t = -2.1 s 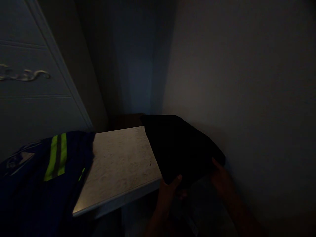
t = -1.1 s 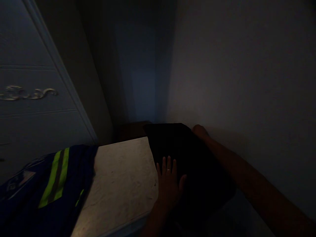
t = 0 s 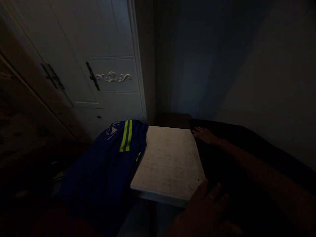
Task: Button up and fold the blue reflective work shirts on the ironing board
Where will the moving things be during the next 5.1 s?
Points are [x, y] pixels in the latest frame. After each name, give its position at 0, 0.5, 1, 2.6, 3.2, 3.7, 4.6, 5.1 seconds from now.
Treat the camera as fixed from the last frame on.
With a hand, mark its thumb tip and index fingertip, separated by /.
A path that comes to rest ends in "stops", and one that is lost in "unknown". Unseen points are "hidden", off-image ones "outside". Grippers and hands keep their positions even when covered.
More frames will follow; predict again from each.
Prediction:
blue reflective work shirt: [109, 168] [109, 168] [103, 172] [156, 138] [151, 188] [153, 186] [123, 164] [125, 149]
left hand: [237, 232]/[225, 190] [124, 168]/[116, 162] [94, 155]/[100, 158] [57, 113]/[51, 88] [143, 162]/[134, 142] [152, 145]/[148, 135] unknown
right hand: [195, 135]/[192, 131] [165, 143]/[164, 137] [133, 141]/[125, 132] unknown

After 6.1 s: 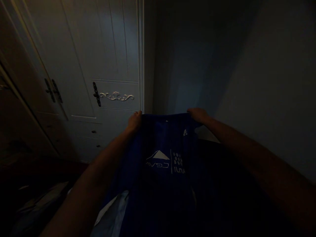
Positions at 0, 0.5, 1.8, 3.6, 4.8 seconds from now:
blue reflective work shirt: [160, 174] [155, 191] [153, 205] [163, 212] [159, 200]
left hand: [140, 116]/[140, 115] [123, 152]/[117, 152] unknown
right hand: [190, 114]/[188, 113] [194, 157]/[192, 150] [200, 231]/[206, 226] [178, 174]/[177, 168] [168, 148]/[165, 149]

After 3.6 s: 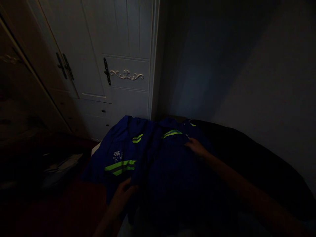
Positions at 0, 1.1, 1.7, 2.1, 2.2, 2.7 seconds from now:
blue reflective work shirt: [170, 171] [167, 163] [171, 165] [175, 165] [175, 165] [175, 169]
left hand: [139, 185]/[140, 181] [89, 98]/[86, 100] [171, 133]/[167, 127] [176, 141]/[171, 134] [176, 141]/[171, 133] [179, 147]/[178, 142]
right hand: [185, 144]/[184, 141] [176, 125]/[173, 127] [191, 131]/[191, 127] [200, 144]/[198, 140] [196, 142]/[195, 137] [190, 145]/[188, 143]

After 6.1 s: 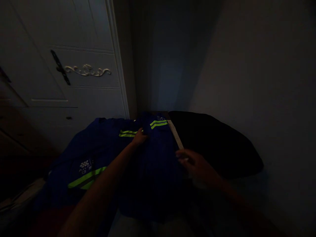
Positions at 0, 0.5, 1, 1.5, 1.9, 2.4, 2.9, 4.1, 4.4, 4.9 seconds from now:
blue reflective work shirt: [151, 165] [152, 162] [154, 162] [160, 160] [159, 160] [160, 160] [158, 162] [157, 160] [157, 162] [154, 157]
left hand: [149, 135]/[147, 129] [145, 136]/[146, 130] [145, 137]/[147, 130] [148, 137]/[147, 130] [150, 138]/[154, 135] [155, 139]/[152, 137] [145, 131]/[145, 130] [134, 117]/[132, 115] [141, 120]/[138, 119] [134, 108]/[135, 109]

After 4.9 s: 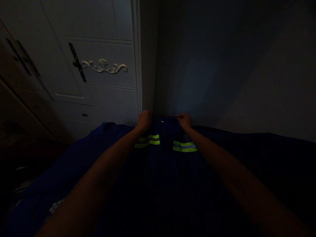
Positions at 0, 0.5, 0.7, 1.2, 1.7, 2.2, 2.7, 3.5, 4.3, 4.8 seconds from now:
blue reflective work shirt: [165, 184] [168, 190] [168, 190] [168, 190] [168, 190] [173, 209] [174, 217] [172, 212] outside outside
left hand: [148, 116]/[150, 116] [156, 121]/[152, 121] [161, 152]/[157, 138] [156, 180]/[154, 159] outside/[182, 200] outside/[182, 200] outside/[182, 199] [182, 235]/[181, 197] outside/[180, 198] outside
right hand: [178, 118]/[177, 117] [167, 138]/[167, 129] [164, 164]/[167, 149] outside/[167, 216] outside unknown

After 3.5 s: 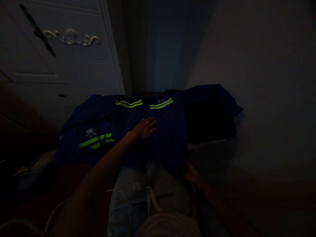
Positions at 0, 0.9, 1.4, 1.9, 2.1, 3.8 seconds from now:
left hand: [156, 130]/[156, 122] [156, 131]/[155, 122] [142, 150]/[142, 150] [149, 166]/[147, 165] [151, 166]/[152, 168] [156, 168]/[145, 165]
right hand: [181, 159]/[178, 163] [209, 189]/[209, 189] unknown

